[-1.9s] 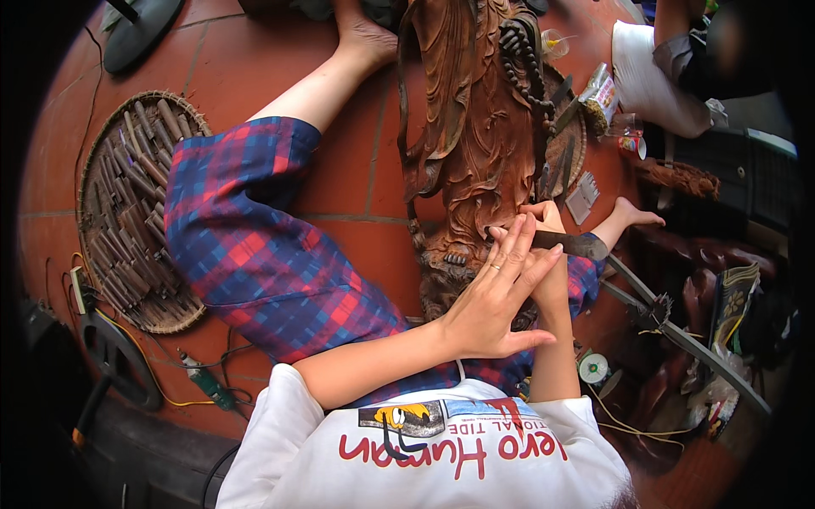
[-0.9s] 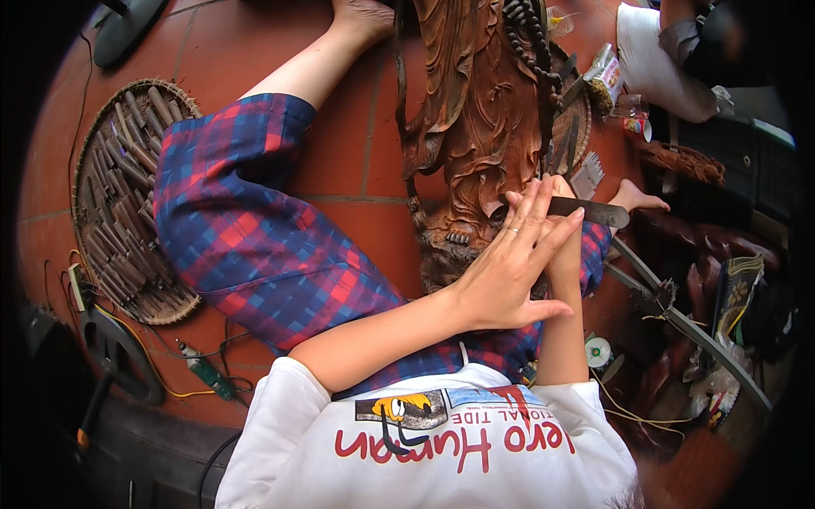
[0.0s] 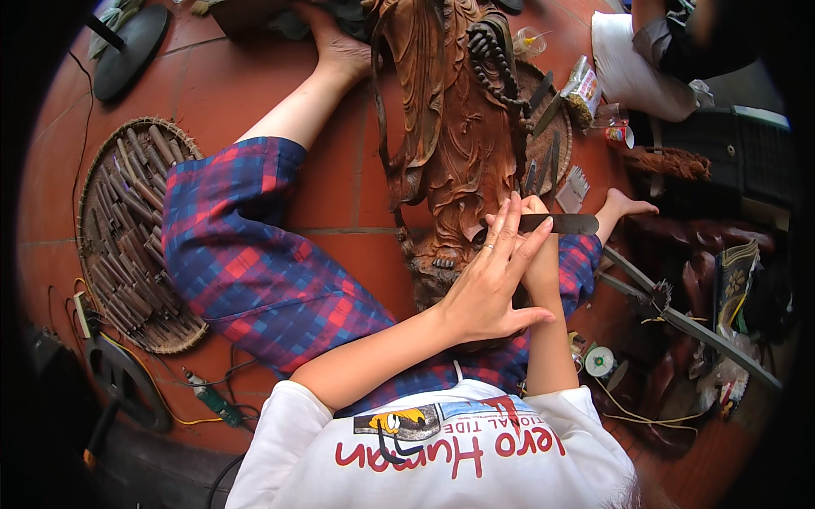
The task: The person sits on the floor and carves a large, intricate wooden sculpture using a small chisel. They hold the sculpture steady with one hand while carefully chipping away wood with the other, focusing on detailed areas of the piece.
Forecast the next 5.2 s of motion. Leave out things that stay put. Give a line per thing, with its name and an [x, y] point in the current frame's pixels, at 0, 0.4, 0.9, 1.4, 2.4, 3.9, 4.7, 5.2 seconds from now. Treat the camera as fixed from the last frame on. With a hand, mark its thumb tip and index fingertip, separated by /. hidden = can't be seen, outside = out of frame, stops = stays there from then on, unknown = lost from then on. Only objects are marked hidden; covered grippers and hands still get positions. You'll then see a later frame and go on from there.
wide flat steel scraper blade with rounded end: [550, 223] [542, 233] [542, 224] [553, 236] [561, 217] [464, 252] [451, 246] [462, 259]
right hand: [483, 220]/[505, 217] [481, 227]/[498, 219] [489, 223]/[498, 214] [489, 226]/[504, 224] [494, 221]/[506, 213] [525, 317]/[536, 317] [506, 324]/[511, 324] [533, 329]/[556, 328]

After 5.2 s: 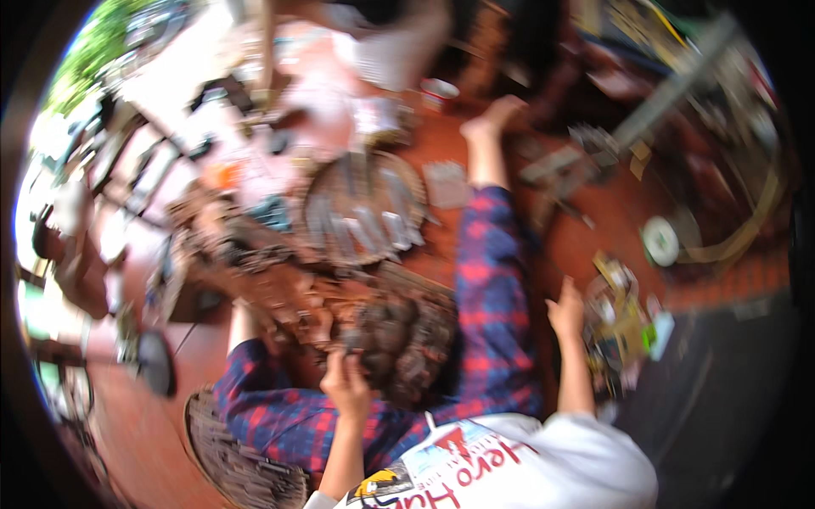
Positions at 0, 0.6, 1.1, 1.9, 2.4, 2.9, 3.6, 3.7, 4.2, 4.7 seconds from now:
wide flat steel scraper blade with rounded end: [350, 346] [362, 337] [365, 328] [328, 316] [324, 310] [328, 307] [328, 296] [334, 290] [406, 260] [383, 216]
left hand: [345, 355]/[350, 352] [356, 355]/[356, 356] [402, 376]/[365, 346] [384, 367]/[330, 321] [386, 358]/[329, 317] [380, 362]/[330, 313] [374, 359]/[326, 308] [374, 353]/[328, 302] [393, 369]/[368, 344] [388, 370]/[389, 360]
right hand: [546, 302]/[566, 278] [395, 383]/[385, 356] [360, 317]/[355, 312] [339, 319]/[346, 311] [339, 320]/[346, 307] [339, 320]/[348, 307] [340, 311]/[345, 304] [340, 309]/[347, 302] [380, 278]/[380, 269] [387, 244]/[394, 231]

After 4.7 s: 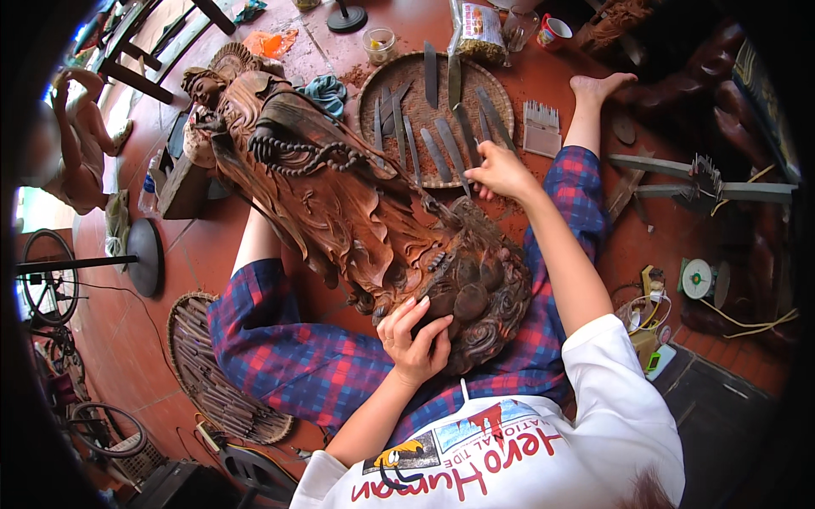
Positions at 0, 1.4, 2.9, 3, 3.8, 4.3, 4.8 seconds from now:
wide flat steel scraper blade with rounded end: [467, 137] [447, 152] stops
narrow pointed steel carving blade: hidden [486, 193] [405, 229] [403, 235] [442, 265] [429, 281] [410, 276]
left hand: [439, 328]/[446, 320] [460, 324]/[458, 314] [470, 293]/[408, 239] [469, 297]/[405, 243] [418, 317]/[406, 294] [432, 324]/[410, 280] [430, 325]/[395, 270]
right hand: [467, 172]/[477, 159] [526, 153]/[490, 187] [397, 243]/[391, 237] [399, 245]/[392, 239] [424, 257]/[402, 246] [424, 284]/[412, 273] [410, 288]/[407, 281]

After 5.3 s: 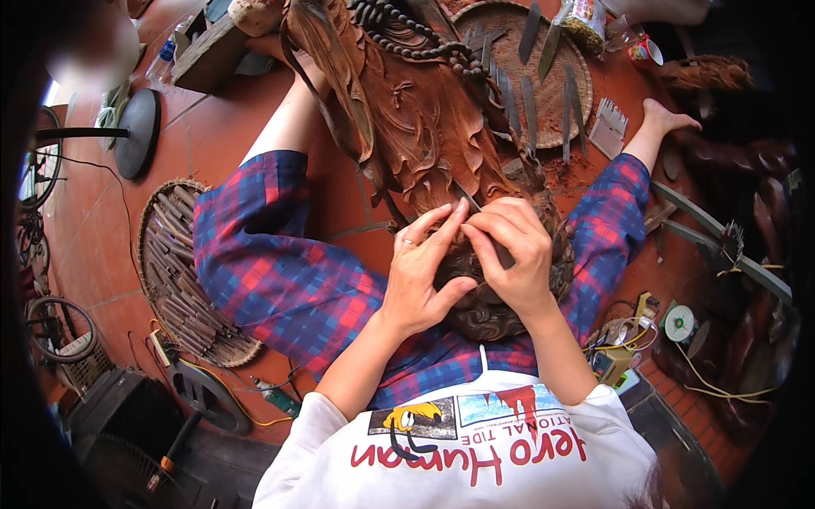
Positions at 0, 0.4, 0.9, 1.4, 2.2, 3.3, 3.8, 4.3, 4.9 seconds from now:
narrow pointed steel carving blade: [479, 210] [483, 209] [475, 224] [477, 234] [464, 238] stops
left hand: [488, 285]/[465, 205] [488, 285]/[470, 208] [471, 281]/[462, 216] [471, 285]/[459, 222] [461, 253]/[454, 214] [464, 261]/[455, 221] [464, 264]/[457, 217] [470, 260]/[459, 216] [474, 259]/[464, 213]
right hand: [477, 227]/[478, 219] [479, 228]/[480, 220] [467, 231]/[469, 225] [466, 233]/[469, 228] [451, 244]/[463, 242] [451, 253]/[459, 252] [450, 249]/[456, 247] [449, 246]/[461, 251] [454, 244]/[465, 249]

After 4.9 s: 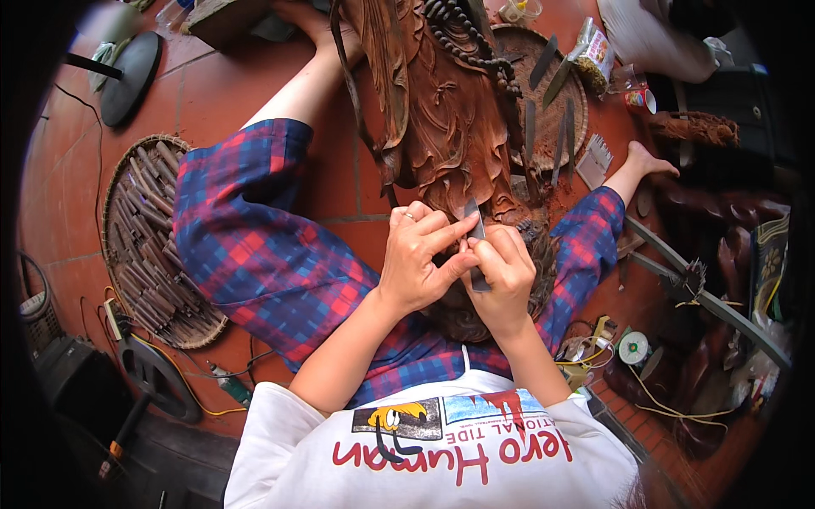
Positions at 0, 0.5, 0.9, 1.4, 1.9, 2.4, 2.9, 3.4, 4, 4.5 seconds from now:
narrow pointed steel carving blade: [476, 243] [477, 237] [482, 239] [479, 240] [476, 243] [471, 243] [477, 237] [482, 232] stops
right hand: [462, 245]/[473, 250] [464, 239]/[478, 246] [466, 239]/[478, 242] [465, 242]/[478, 248] [462, 245]/[476, 252] [457, 246]/[468, 249] [463, 242]/[474, 243] [467, 233]/[481, 241] stops

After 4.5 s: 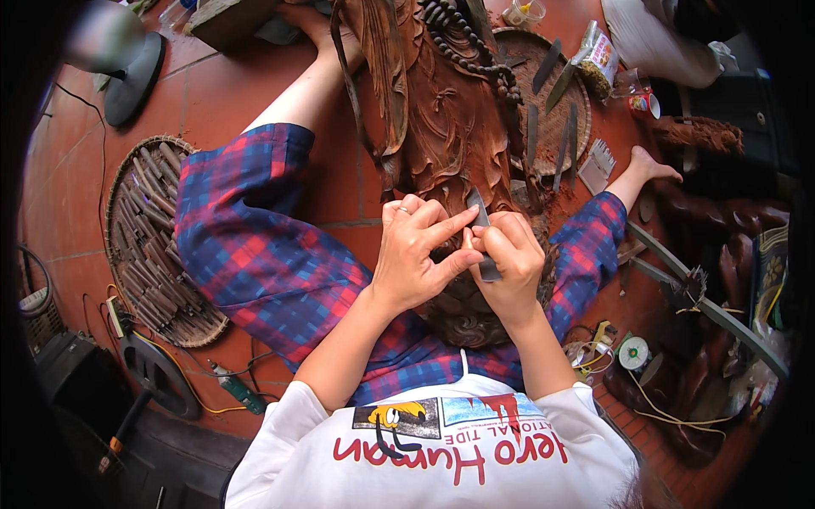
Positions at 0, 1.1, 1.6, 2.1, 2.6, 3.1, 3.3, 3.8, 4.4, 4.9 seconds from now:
narrow pointed steel carving blade: [483, 235] [499, 237] [498, 227] [485, 219] [489, 218] [490, 217] [486, 219] [489, 218] [481, 217] [487, 224]
right hand: [468, 239]/[483, 248] [489, 241]/[488, 227] [488, 235]/[489, 227] [483, 230]/[485, 221] [481, 230]/[485, 221] [490, 229]/[492, 219] [487, 228]/[488, 220] [486, 231]/[489, 223] [480, 234]/[482, 226] [480, 236]/[485, 229]

